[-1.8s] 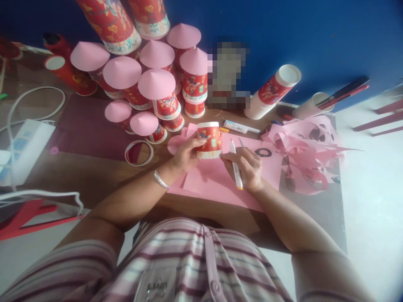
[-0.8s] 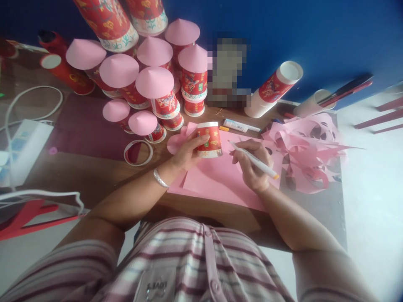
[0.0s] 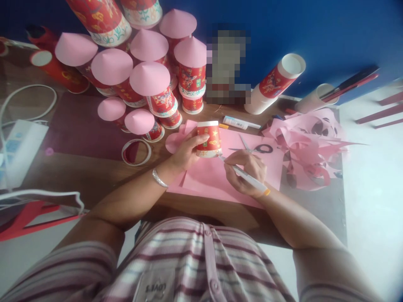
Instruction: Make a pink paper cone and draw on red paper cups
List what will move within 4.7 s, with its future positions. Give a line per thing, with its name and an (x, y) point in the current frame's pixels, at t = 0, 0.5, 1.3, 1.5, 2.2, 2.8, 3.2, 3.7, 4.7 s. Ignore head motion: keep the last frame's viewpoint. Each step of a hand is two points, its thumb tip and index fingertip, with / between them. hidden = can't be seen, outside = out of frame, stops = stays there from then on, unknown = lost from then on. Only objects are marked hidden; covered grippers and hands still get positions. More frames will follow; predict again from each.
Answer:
white marker with yellow end: (247, 177) (245, 176) (244, 179) (248, 177) (248, 175) (251, 179) (250, 178) (247, 176) (232, 150)
right hand: (227, 163)/(227, 165) (225, 163)/(226, 165) (224, 165)/(224, 167) (227, 164)/(226, 166) (227, 162)/(228, 165) (229, 164)/(229, 167) (229, 164)/(229, 166) (227, 164)/(227, 162) (226, 147)/(221, 137)

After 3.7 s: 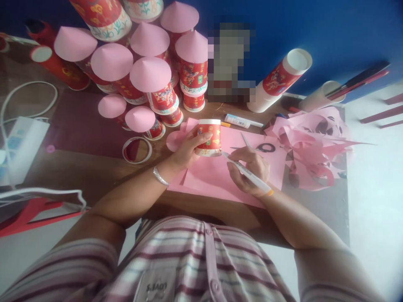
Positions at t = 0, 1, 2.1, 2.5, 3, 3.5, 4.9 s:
red patterned paper cup: (209, 138) (211, 139) (215, 148) (217, 161) stops
white marker with yellow end: (249, 175) (234, 149) (246, 156) (271, 152) (265, 144) (258, 134) (237, 132)
left hand: (210, 133)/(212, 131) (212, 136)/(214, 131) (220, 151)/(222, 133) (213, 137)/(225, 132) (222, 122)/(222, 122) (220, 123)/(225, 121) (214, 126)/(216, 129)
right hand: (228, 162)/(229, 160) (227, 146)/(223, 135) (243, 145)/(239, 137) (260, 139)/(251, 134) (266, 137)/(260, 139) (260, 134)/(260, 137) (248, 103)/(234, 90)

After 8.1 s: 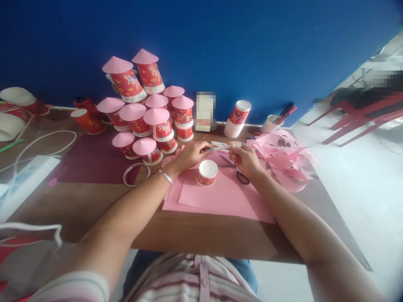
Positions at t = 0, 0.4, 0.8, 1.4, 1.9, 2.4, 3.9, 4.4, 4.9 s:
red patterned paper cup: (207, 173) (207, 173) (207, 173) (207, 173) (208, 171) (202, 161) (219, 155) (225, 150) (223, 150)
white marker with green end: (227, 147) (236, 144) (230, 147) (235, 147) (238, 147) (235, 149) (236, 150) (239, 147) (240, 149)
left hand: (213, 152)/(214, 149) (210, 152)/(210, 152) (206, 150)/(211, 148) (204, 144)/(210, 143) (209, 180)/(206, 152) (197, 155)/(204, 155) (192, 152)/(192, 166) (192, 152)/(199, 153) (195, 155)/(198, 164)
right hand: (230, 145)/(230, 147) (246, 134)/(243, 143) (239, 139)/(237, 145) (240, 141)/(240, 146) (244, 139)/(236, 143) (235, 148)/(232, 147) (235, 158)/(236, 157) (237, 154)/(240, 153) (238, 153)/(239, 154)

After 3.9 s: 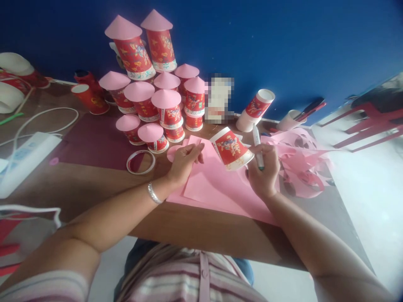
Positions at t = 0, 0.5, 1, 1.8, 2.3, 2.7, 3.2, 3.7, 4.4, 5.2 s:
red patterned paper cup: (231, 149) (237, 145) (234, 144) (204, 154) (204, 155) (203, 156) (208, 160) stops
white marker with green end: (258, 147) (259, 144) (259, 145) (244, 179) (225, 185) (241, 182) (243, 190) (240, 197) (235, 199) (233, 196)
left hand: (203, 143)/(200, 158) (203, 144)/(209, 146) (206, 148)/(207, 157) (200, 146)/(213, 148) (202, 147)/(210, 152) (205, 151)/(208, 150) (213, 155)/(211, 152) stops
right hand: (250, 155)/(252, 155) (251, 151)/(254, 150) (252, 150)/(254, 151) (236, 182)/(229, 173) (221, 188)/(212, 188) (230, 189)/(226, 181) (225, 185)/(224, 185) (223, 186)/(222, 187) (219, 184)/(218, 187) (219, 180)/(217, 184)

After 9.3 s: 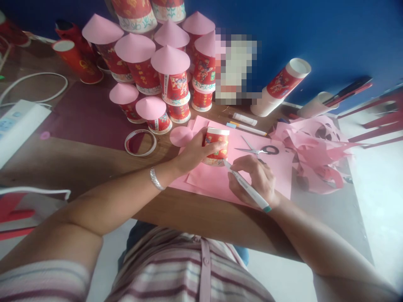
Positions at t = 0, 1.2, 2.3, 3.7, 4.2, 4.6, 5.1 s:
left hand: (226, 141)/(221, 136) (227, 141)/(220, 136) (226, 141)/(220, 136) (217, 137)/(220, 133) (214, 135)/(218, 130) (220, 137)/(214, 130) (218, 136)/(217, 128)

